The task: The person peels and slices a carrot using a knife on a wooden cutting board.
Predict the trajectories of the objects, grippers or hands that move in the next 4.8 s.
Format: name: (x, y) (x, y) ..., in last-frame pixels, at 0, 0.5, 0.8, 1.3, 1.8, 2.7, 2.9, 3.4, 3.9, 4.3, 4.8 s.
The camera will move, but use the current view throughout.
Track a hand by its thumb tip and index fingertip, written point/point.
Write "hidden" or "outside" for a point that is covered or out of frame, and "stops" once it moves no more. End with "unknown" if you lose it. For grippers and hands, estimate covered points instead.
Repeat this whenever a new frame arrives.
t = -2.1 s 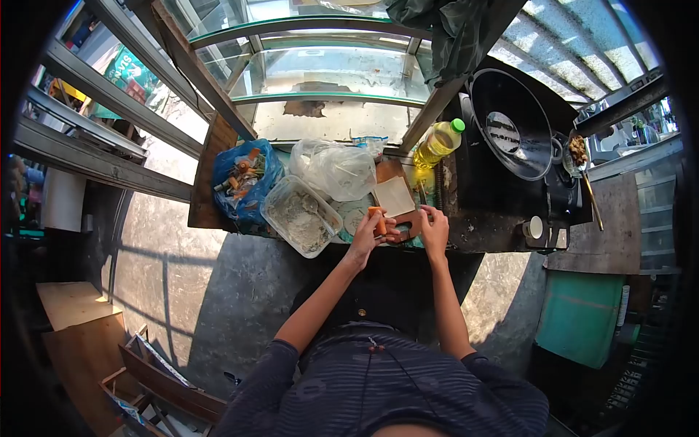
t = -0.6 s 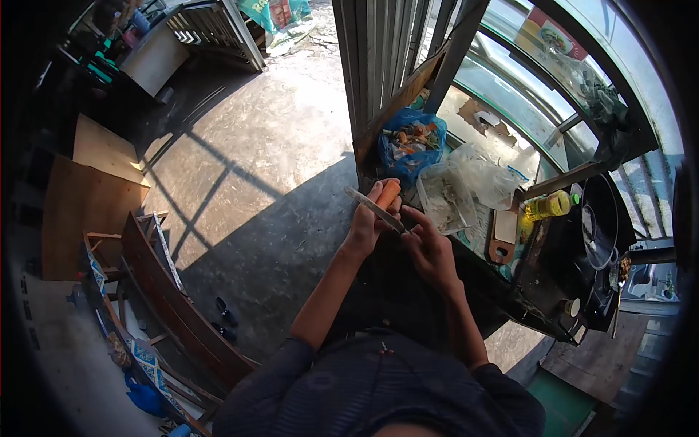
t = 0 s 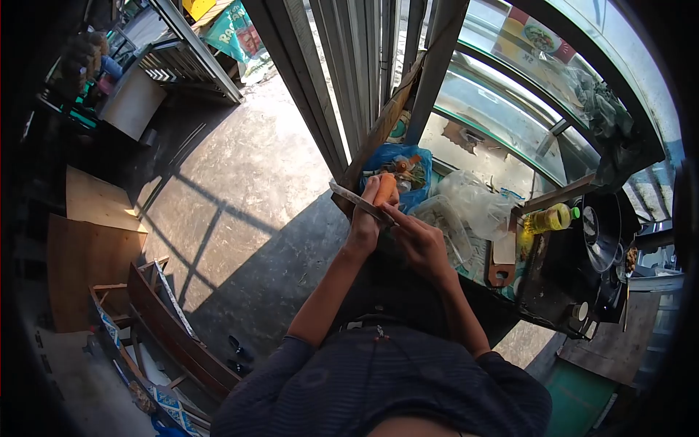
orange carrot piece: (384, 189) (399, 171) (400, 173) (395, 170) (395, 173) (388, 168) (387, 178) (384, 173) (383, 180) (382, 179) (389, 184)
small kitchen knife: (365, 205) (376, 179) (376, 176) (373, 167) (375, 165) (373, 156) (392, 146) (374, 163) (379, 162) (372, 169) (386, 150)
left hand: (371, 178)/(393, 181) (387, 160)/(405, 167) (390, 163)/(406, 167) (383, 159)/(399, 162) (383, 160)/(399, 163) (378, 157)/(392, 160) (377, 165)/(390, 171) (375, 161)/(387, 167) (375, 165)/(387, 170) (373, 166)/(385, 171) (382, 168)/(392, 176)
right hand: (397, 234)/(387, 205) (407, 209)/(400, 182) (401, 206)/(399, 182) (395, 193)/(394, 174) (395, 191)/(399, 166) (392, 184)/(397, 160) (405, 173)/(412, 153) (393, 185)/(400, 158) (393, 188)/(401, 160) (394, 191)/(399, 162) (401, 178)/(402, 160)

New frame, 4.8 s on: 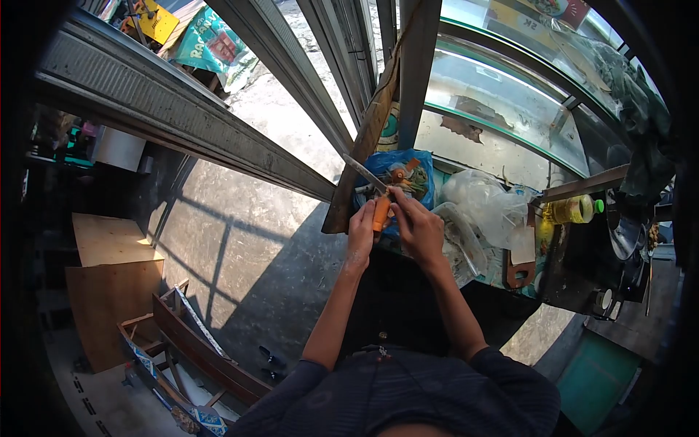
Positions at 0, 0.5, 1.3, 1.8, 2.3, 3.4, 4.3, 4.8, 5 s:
orange carrot piece: (381, 213) (372, 203) (379, 201) (377, 196) (382, 197) (381, 201) (375, 204) (377, 196) (379, 202)
small kitchen knife: (370, 177) (351, 214) (366, 188) (360, 211) (359, 199) (364, 188) (368, 177) (359, 197) (356, 207)
left hand: (369, 197)/(383, 201) (359, 187)/(378, 186) (366, 185)/(386, 185) (361, 180)/(382, 176) (367, 183)/(389, 182) (366, 184)/(387, 180) (363, 186)/(381, 193) (359, 189)/(376, 181) (360, 196)/(369, 183)
right hand: (393, 209)/(391, 186) (386, 238)/(384, 204) (390, 223)/(388, 198) (389, 237)/(394, 199) (390, 231)/(396, 194) (393, 220)/(397, 188) (386, 207)/(391, 176) (387, 221)/(391, 181) (391, 229)/(392, 188)

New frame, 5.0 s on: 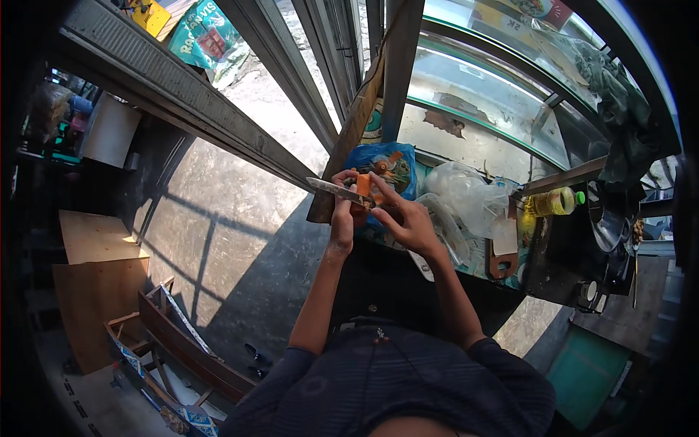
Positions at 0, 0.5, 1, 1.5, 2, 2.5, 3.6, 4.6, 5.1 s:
orange carrot piece: (363, 188) (375, 195) (368, 205) (355, 203) (366, 185) (373, 170) (377, 196) (384, 201) (378, 205)
small kitchen knife: (341, 192) (357, 184) (350, 181) (338, 193) (379, 146) (351, 177) (365, 170) (382, 164) (365, 176)
left hand: (345, 182)/(353, 170) (369, 196)/(377, 174) (358, 201)/(371, 180) (340, 208)/(358, 189) (353, 180)/(372, 165) (356, 159)/(374, 155) (363, 182)/(374, 176) (372, 191)/(386, 185) (367, 189)/(380, 183)
right hand: (374, 213)/(375, 174) (391, 211)/(386, 178) (383, 215)/(380, 182) (365, 230)/(369, 194) (390, 178)/(390, 155) (378, 208)/(377, 177) (385, 206)/(386, 187) (400, 196)/(406, 165) (390, 208)/(389, 184)

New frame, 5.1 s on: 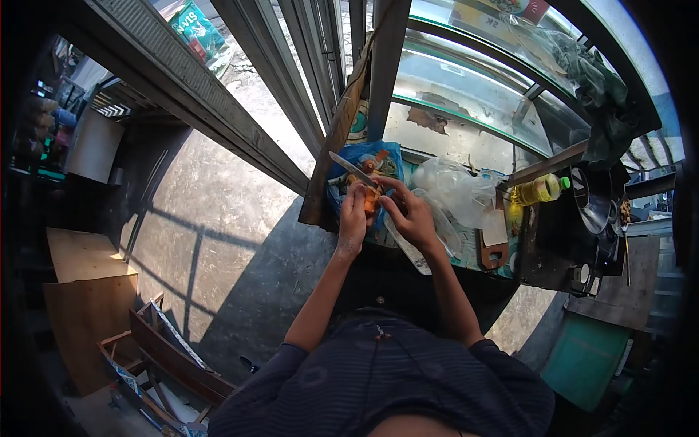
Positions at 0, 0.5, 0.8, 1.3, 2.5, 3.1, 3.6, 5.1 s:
orange carrot piece: (370, 200) (360, 199) (364, 200) (358, 189) (362, 200) (373, 199) (369, 185) (361, 197)
small kitchen knife: (356, 172) (342, 179) (360, 164) (339, 199) (348, 171) (358, 164) (347, 177) (351, 195)
left hand: (359, 184)/(371, 179) (347, 187)/(361, 182) (350, 187)/(365, 181) (342, 181)/(358, 178) (345, 186)/(359, 183) (357, 187)/(372, 183) (354, 177)/(367, 169) (348, 188)/(362, 194)
right hand: (382, 202)/(380, 178) (371, 205)/(369, 180) (377, 188)/(375, 175) (369, 224)/(370, 191) (370, 206)/(375, 172) (385, 194)/(389, 158) (378, 205)/(382, 170) (380, 220)/(381, 190)

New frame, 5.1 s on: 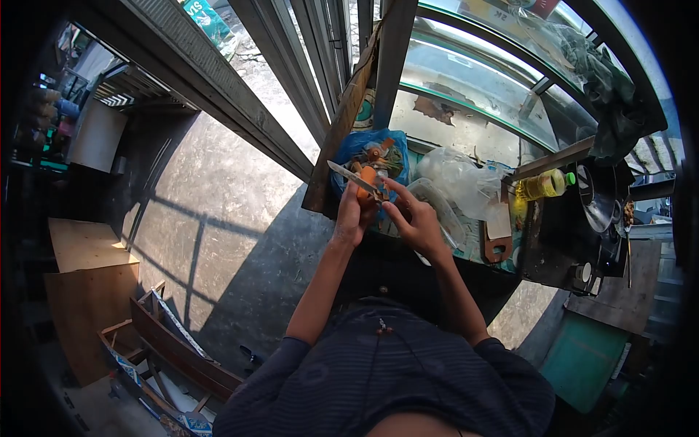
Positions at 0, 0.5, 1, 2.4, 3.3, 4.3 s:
orange carrot piece: (366, 184) (363, 182) (374, 195) (390, 193) (367, 198) (370, 181)
small kitchen knife: (356, 180) (344, 189) (356, 165) (371, 168) (345, 184) (342, 191)
left hand: (353, 174)/(367, 181) (346, 172)/(361, 174) (359, 179)/(372, 172) (375, 178)/(388, 175) (352, 189)/(364, 183) (353, 166)/(369, 170)
right hand: (386, 207)/(387, 176) (374, 216)/(377, 178) (388, 194)/(394, 154) (399, 199)/(403, 169) (377, 208)/(377, 184) (376, 222)/(379, 182)

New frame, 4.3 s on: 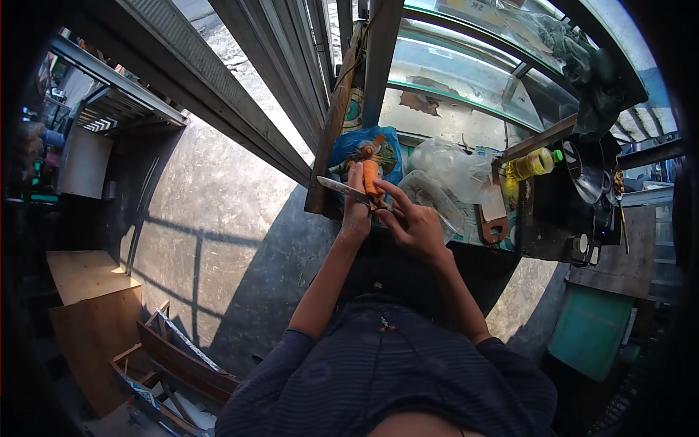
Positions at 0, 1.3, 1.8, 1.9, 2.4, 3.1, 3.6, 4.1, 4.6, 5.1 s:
orange carrot piece: (370, 178) (358, 190) (371, 208) (364, 192) stops
small kitchen knife: (346, 190) (337, 202) (352, 182) (350, 189) (351, 197) (349, 199) (353, 192) (351, 184) (350, 184) (347, 177)
left hand: (353, 165)/(368, 168) (340, 178)/(365, 177) (359, 187)/(377, 180) (353, 184)/(373, 176) (354, 176)/(376, 172) (353, 181)/(375, 174) (356, 182)/(376, 182) (358, 180)/(380, 181) (351, 178)/(373, 175) (355, 184)/(368, 176)
right hand: (381, 217)/(380, 178) (367, 231)/(360, 198) (380, 215)/(372, 187) (379, 217)/(372, 186) (383, 220)/(379, 184) (381, 217)/(381, 179) (384, 214)/(383, 181) (379, 208)/(379, 178) (378, 207)/(380, 177) (375, 203)/(372, 177)

